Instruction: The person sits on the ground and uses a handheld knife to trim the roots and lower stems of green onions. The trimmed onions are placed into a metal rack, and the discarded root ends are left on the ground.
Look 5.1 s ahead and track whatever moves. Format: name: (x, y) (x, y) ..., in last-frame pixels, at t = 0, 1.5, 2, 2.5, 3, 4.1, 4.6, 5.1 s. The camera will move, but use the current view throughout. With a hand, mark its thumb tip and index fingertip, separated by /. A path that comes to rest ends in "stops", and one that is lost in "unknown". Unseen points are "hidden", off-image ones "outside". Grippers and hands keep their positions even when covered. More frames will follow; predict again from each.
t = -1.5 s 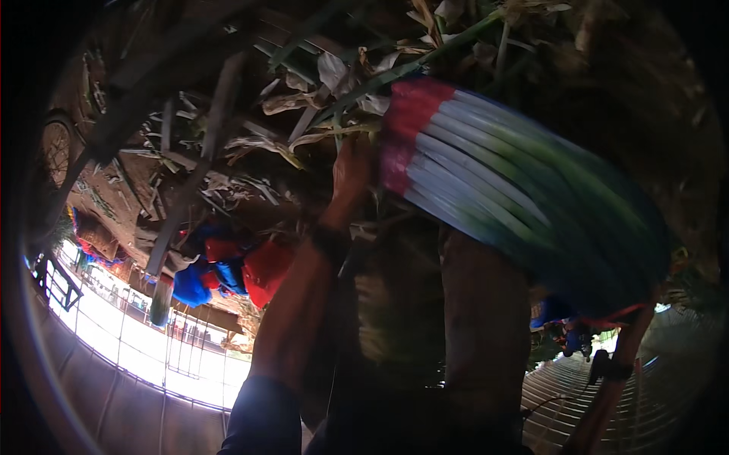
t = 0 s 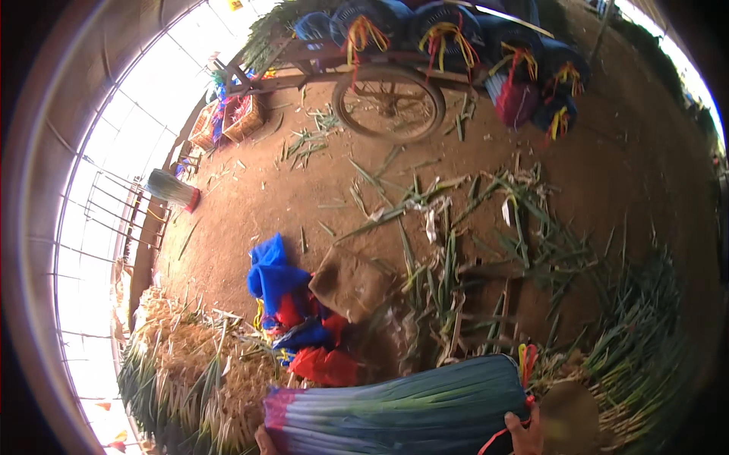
bundle of green onions in a blue and red mesh bag: (399, 409) (285, 111) (300, 23) (316, 29) (320, 26) (312, 26) (312, 26) hidden
left hand: (267, 406)/(279, 406) (218, 117)/(220, 125) outside/(301, 2) (337, 13)/(334, 21) (346, 15)/(351, 17) (265, 122)/(266, 126) (318, 103)/(323, 106) (448, 128)/(458, 139)
right hand: (507, 415)/(520, 402) (373, 116)/(385, 124) (314, 90)/(331, 107) (276, 63)/(293, 72) (286, 43)/(300, 49) (261, 147)/(270, 160) (256, 181)/(262, 192) (298, 210)/(301, 212)

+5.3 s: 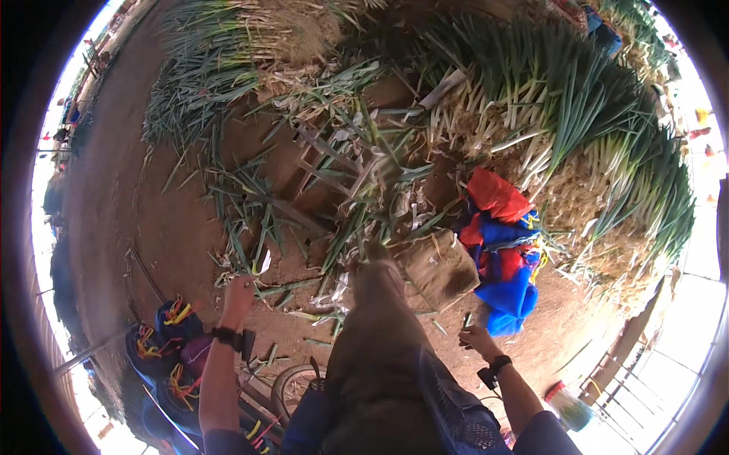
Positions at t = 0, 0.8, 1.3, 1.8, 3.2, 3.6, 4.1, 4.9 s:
metal end plate with two rods: (443, 89) (443, 89) (461, 106) (435, 101) (414, 101) (414, 96) (417, 94) (377, 109)
left hand: (257, 295)/(255, 286) (342, 179)/(345, 190) (348, 180)/(355, 188) (350, 183)/(355, 191) (354, 185)/(356, 189) stops
right hand: (460, 333)/(460, 333) (437, 101)/(445, 110) (461, 117)/(465, 121) (449, 106)/(458, 110) (428, 102)/(437, 105) (428, 100)/(437, 100) (429, 99)/(437, 101) (388, 107)/(397, 107)

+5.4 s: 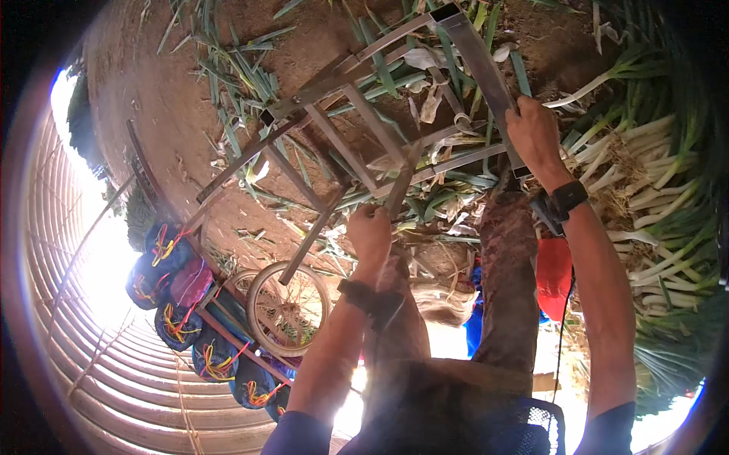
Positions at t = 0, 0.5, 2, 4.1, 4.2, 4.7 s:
metal end plate with two rods: (483, 85) (475, 80) (491, 66) stops
left hand: (378, 208)/(379, 209) (377, 208)/(379, 208) (351, 189)/(355, 187) (418, 376)/(426, 379) (420, 401)/(431, 407) (563, 372)/(582, 362)
right hand: (506, 109)/(517, 116) (499, 110)/(507, 117) (497, 287)/(497, 287) (535, 277)/(535, 269) (537, 281)/(538, 272) (584, 330)/(594, 322)

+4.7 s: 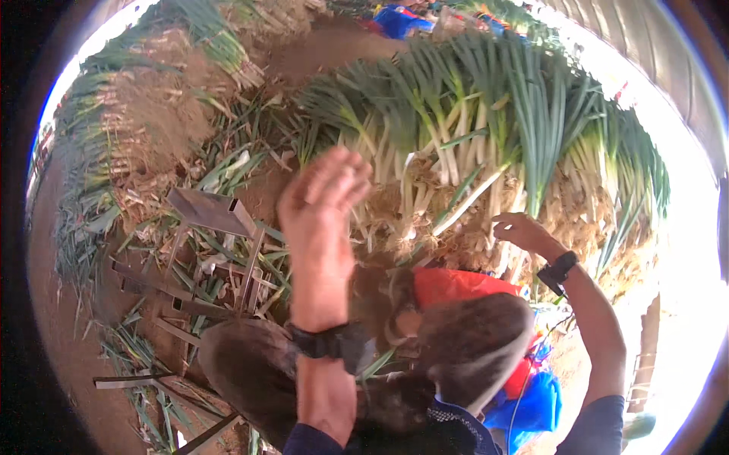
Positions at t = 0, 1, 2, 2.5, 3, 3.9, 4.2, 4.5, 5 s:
small bunch of green onions: hidden (368, 117) (300, 202) (305, 202) (306, 194) (310, 203) (305, 208) (304, 212) (296, 186)
left hand: (342, 170)/(342, 154) (338, 224)/(343, 223) (322, 233)/(324, 235) (332, 235)/(331, 236) (332, 224)/(332, 226) (331, 246)/(338, 248) (309, 245)/(329, 244) (308, 249)/(327, 246) (265, 220)/(261, 216)
right hand: (496, 234)/(493, 224) (374, 130)/(381, 136) (418, 140)/(420, 135) (404, 143)/(413, 135) (382, 133)/(391, 124) (321, 218)/(333, 225) (344, 187)/(350, 185) (328, 224)/(305, 215) (301, 208)/(299, 198)

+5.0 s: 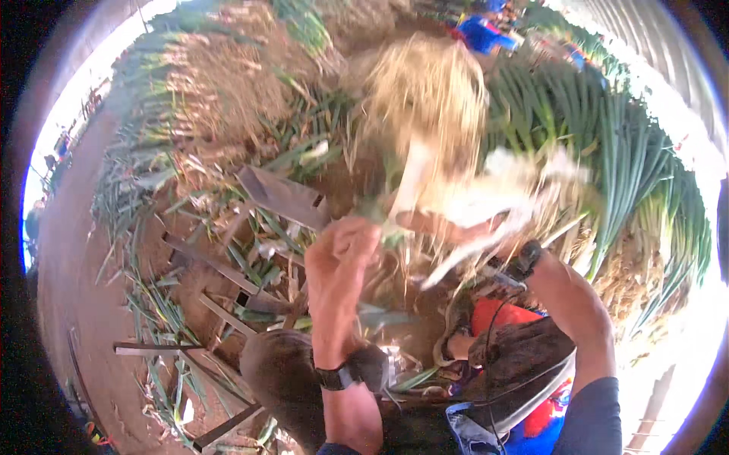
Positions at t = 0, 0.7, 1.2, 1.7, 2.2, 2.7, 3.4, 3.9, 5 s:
small bunch of green onions: (408, 205) (473, 274) (471, 293) (472, 296) (481, 310) (473, 334) (529, 319) (520, 331) (511, 283)
left hand: (377, 237)/(362, 227) (500, 312)/(482, 281) (484, 329)/(475, 314) (491, 322)/(476, 308) (498, 340)/(489, 318) (486, 365)/(490, 333) (549, 298)/(540, 261) (543, 317)/(543, 285) (550, 309)/(549, 250)
right hand: (409, 228)/(402, 215) (563, 197)/(557, 189) (691, 147)/(683, 147) (544, 228)/(557, 226) (603, 182)/(616, 189) (583, 233)/(580, 190) (593, 263)/(545, 227) (567, 282)/(524, 252) (707, 309)/(659, 181)

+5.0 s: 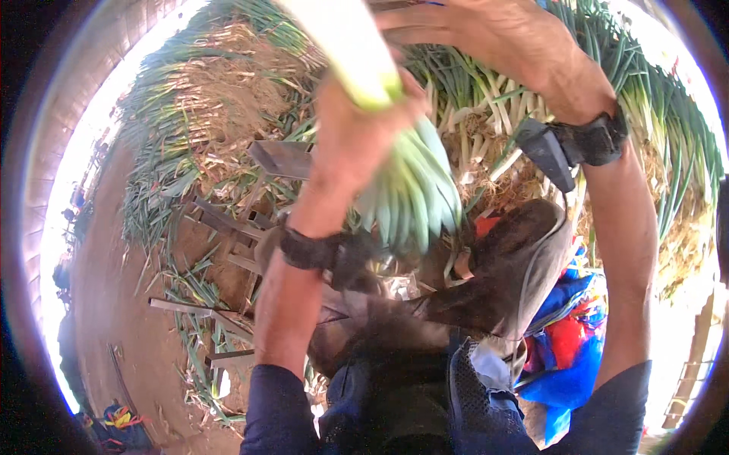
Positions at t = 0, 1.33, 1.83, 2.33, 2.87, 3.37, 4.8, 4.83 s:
small bunch of green onions: (374, 91) (62, 231) (71, 208) (78, 176) (78, 170) (45, 296) (250, 237) (251, 237)
right hand: outside (396, 148)/(394, 131) (272, 216)/(261, 211) (278, 182)/(260, 171) (276, 169)/(263, 159) (348, 182)/(353, 169) (264, 211)/(265, 202) (264, 207)/(268, 200)

